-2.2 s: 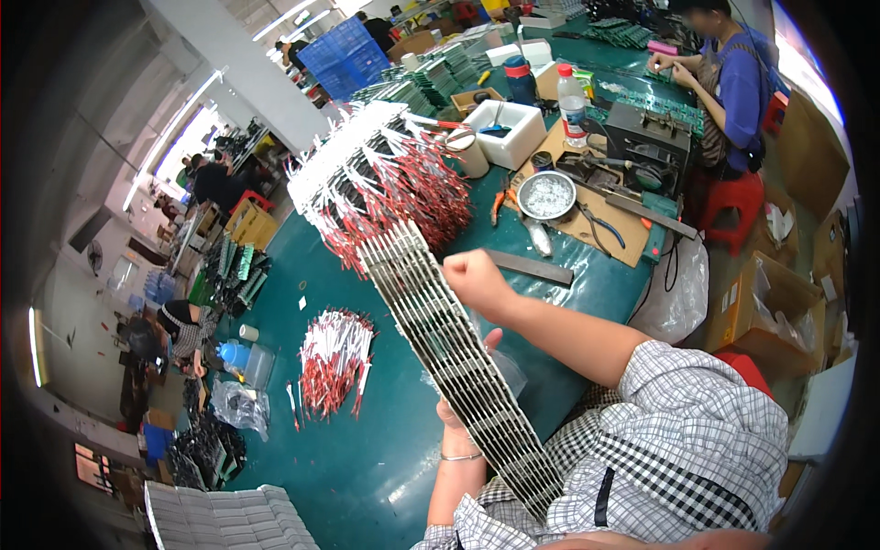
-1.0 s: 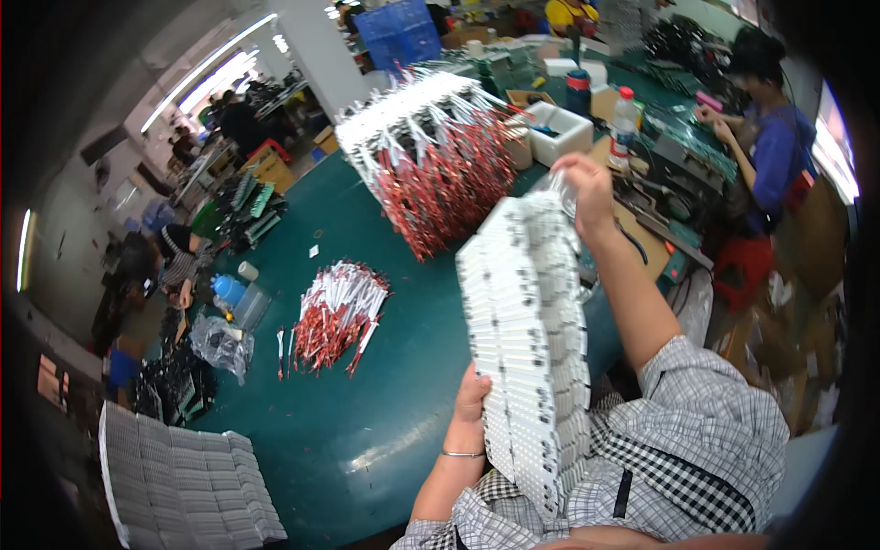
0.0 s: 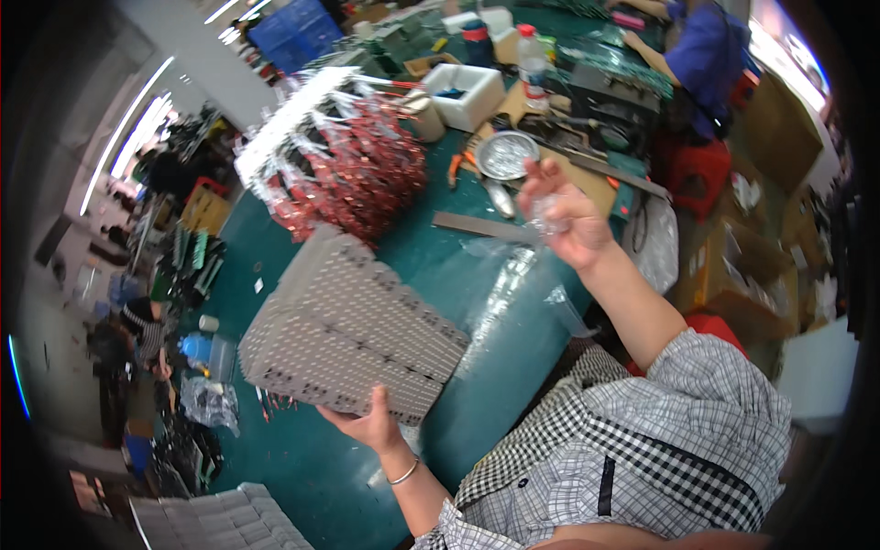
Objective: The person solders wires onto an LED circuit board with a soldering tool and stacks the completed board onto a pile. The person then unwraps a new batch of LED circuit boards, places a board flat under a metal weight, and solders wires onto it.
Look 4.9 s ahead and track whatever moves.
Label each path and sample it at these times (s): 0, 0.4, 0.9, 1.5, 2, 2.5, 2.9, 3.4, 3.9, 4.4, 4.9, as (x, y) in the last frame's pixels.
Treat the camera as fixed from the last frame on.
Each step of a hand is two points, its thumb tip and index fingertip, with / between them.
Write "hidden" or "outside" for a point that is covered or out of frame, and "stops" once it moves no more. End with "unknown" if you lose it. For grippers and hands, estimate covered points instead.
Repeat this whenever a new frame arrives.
stack of white LED circuit boards: (351, 334) (381, 365) (419, 391) (382, 389) (340, 396) (336, 384) (365, 362) (362, 369) (361, 362) (402, 341) (407, 331)
clear plastic wrap: (547, 227) (511, 298) (524, 211) (569, 276) (636, 349) (638, 279) hidden hidden hidden hidden hidden
left hand: (374, 386)/(315, 387) (423, 411)/(369, 407) (437, 422)/(408, 415) (411, 423)/(370, 415) (381, 432)/(342, 425) (366, 420)/(328, 415) (397, 408)/(358, 405) (407, 404)/(359, 402) (405, 400)/(364, 397) (429, 400)/(382, 396) (411, 368)/(371, 375)
right hand: (549, 215)/(555, 184) (540, 315)/(532, 310) (522, 206)/(517, 171) (561, 289)/(578, 286) (608, 375)/(607, 360) (636, 282)/(633, 275) (621, 253)/(618, 243) (593, 246)/(592, 237) (632, 281)/(623, 276) (460, 359)/(427, 293) (456, 329)/(450, 287)

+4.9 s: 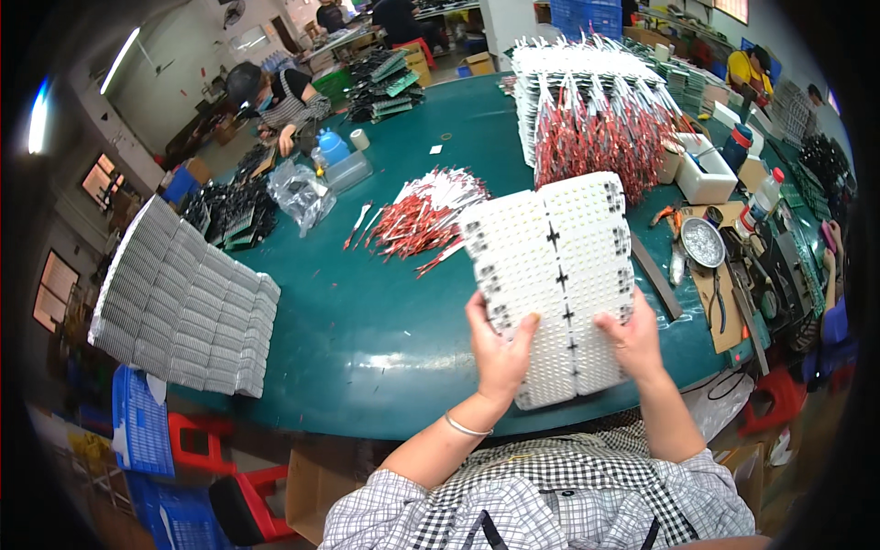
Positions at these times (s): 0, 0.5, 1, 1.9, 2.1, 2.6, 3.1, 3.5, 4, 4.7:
stack of white LED circuit boards: (555, 286) (567, 322) (573, 320) (577, 314) (578, 314) (581, 314) stops
left hand: (534, 315)/(492, 292) (550, 308)/(522, 307) (496, 311)/(488, 294) (528, 351)/(523, 308) (523, 350)/(520, 308) (516, 351)/(521, 311) (515, 353)/(518, 310) (516, 356)/(521, 318) stops
right hand: (593, 318)/(608, 286) (582, 349)/(607, 300) (550, 373)/(573, 317) (526, 378)/(539, 320) (525, 386)/(532, 326) (528, 393)/(531, 335) (527, 390)/(534, 334) (531, 392)/(535, 338) stops

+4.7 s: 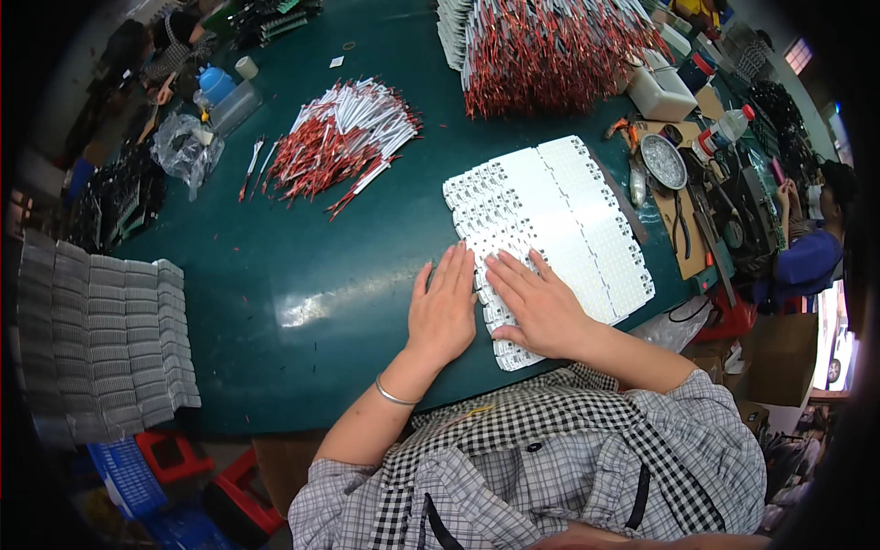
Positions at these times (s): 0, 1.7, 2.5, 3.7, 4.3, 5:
stack of white LED circuit boards: (549, 245) (556, 240) stops
left hand: (468, 296)/(468, 252) (468, 297)/(464, 257) (465, 296)/(461, 253) (462, 296)/(461, 259) (450, 224)/(451, 207) (460, 185)/(443, 181)
right hand: (497, 335)/(494, 274) (497, 342)/(488, 287) (490, 351)/(479, 293) (484, 338)/(481, 279) (487, 348)/(482, 286) (494, 359)/(482, 290)

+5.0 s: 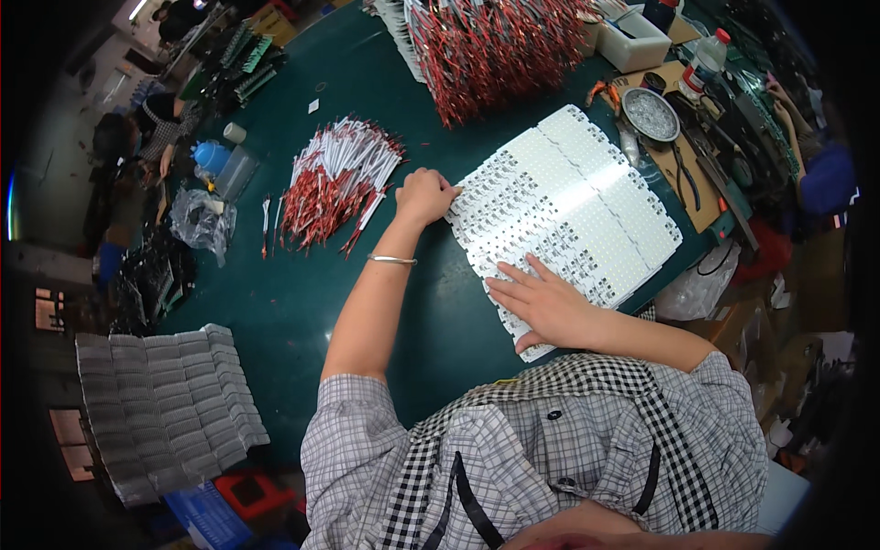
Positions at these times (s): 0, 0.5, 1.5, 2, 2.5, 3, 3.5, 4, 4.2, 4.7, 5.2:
stack of white LED circuit boards: (564, 223) (564, 226) (560, 226) (565, 224) (552, 226) (553, 210) (533, 222) (568, 220) (570, 219) (563, 218) (557, 217)
flat dark metal bar: (729, 206) (729, 206) (729, 206) (729, 206) (729, 206) (729, 206) (728, 199) (717, 198) (711, 196) (573, 185) (580, 195)
left hand: (457, 193)/(441, 193) (451, 196)/(440, 192) (461, 208)/(445, 190) (455, 228)/(445, 189) (446, 240)/(436, 191) (449, 239)/(438, 194) (442, 247)/(436, 206) (543, 308)/(531, 258) (552, 312)/(535, 262) unknown
right hand: (521, 352)/(496, 291) (545, 356)/(511, 297) (544, 351)/(528, 302) (541, 359)/(527, 300) (522, 355)/(513, 299) (531, 345)/(522, 295) (729, 223)/(736, 210) (731, 230)/(740, 225) (718, 241)/(726, 236) (592, 223)/(604, 210) (650, 208)/(660, 188)

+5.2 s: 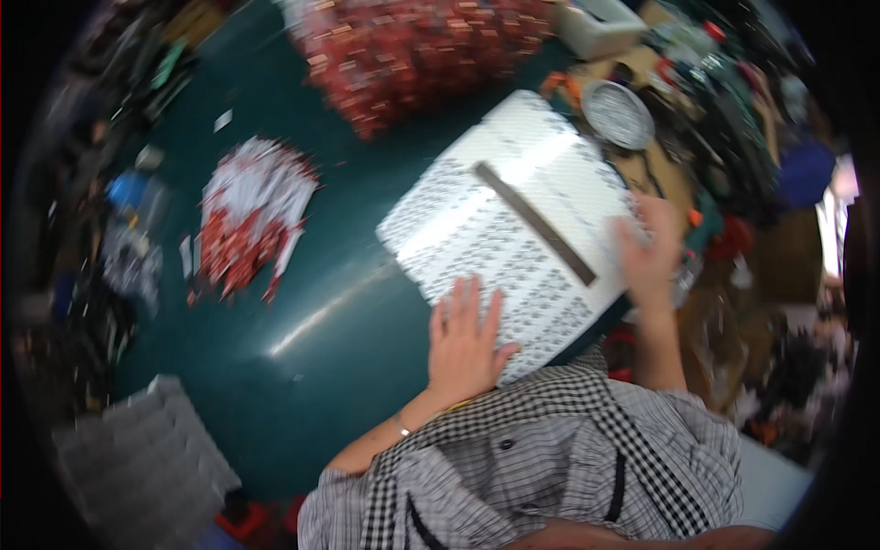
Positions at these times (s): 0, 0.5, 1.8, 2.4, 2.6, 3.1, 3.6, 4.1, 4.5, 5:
green soldering gun: (701, 227) (707, 211) (780, 227) (757, 218) (707, 226) (600, 255) (613, 220) (519, 236) (508, 239) (505, 240)
handful of red and white wires: hidden hidden (289, 202) (268, 267) (270, 273) (363, 296) (365, 278) stops
left hand: (509, 345)/(489, 291) (318, 250)/(309, 243) (309, 207)/(295, 209) (273, 248)/(261, 246) (283, 252)/(269, 245) (370, 287)/(384, 265) (373, 271)/(390, 244) stops
right hand: (621, 227)/(635, 205) (694, 222)/(711, 228) (753, 239)/(762, 215) (725, 272)/(722, 207) (687, 285)/(673, 217) (595, 317)/(579, 271) (594, 289)/(585, 241) (503, 297)/(502, 260) (492, 298)/(491, 266) (489, 295)/(486, 268)

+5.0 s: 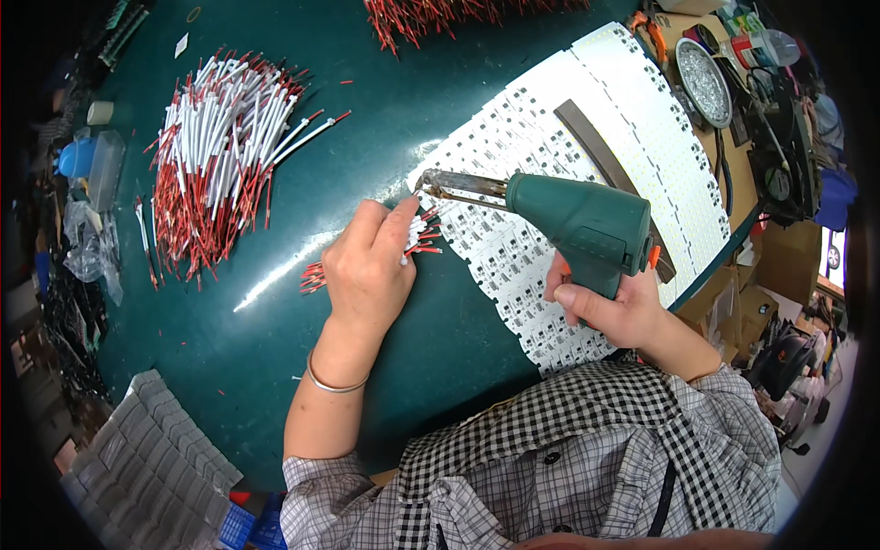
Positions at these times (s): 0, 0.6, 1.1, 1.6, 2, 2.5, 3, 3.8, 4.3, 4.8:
green soldering gun: (579, 220) (617, 206) (581, 221) (629, 203) (625, 217) (597, 238) (588, 243) (686, 198) (656, 199) (612, 213)
handful of red and white wires: (378, 249) (377, 250) (377, 251) (376, 251) (368, 248) (364, 248) (362, 250) (358, 252) (365, 238) (374, 238)
right hand: (557, 296)/(554, 257) (582, 286)/(576, 227) (557, 296)/(551, 254) (595, 287)/(589, 216) (599, 301)/(589, 232) (569, 316)/(566, 270) (559, 317)/(557, 279) (653, 284)/(644, 201) (628, 282)/(614, 213) (590, 293)/(586, 231)

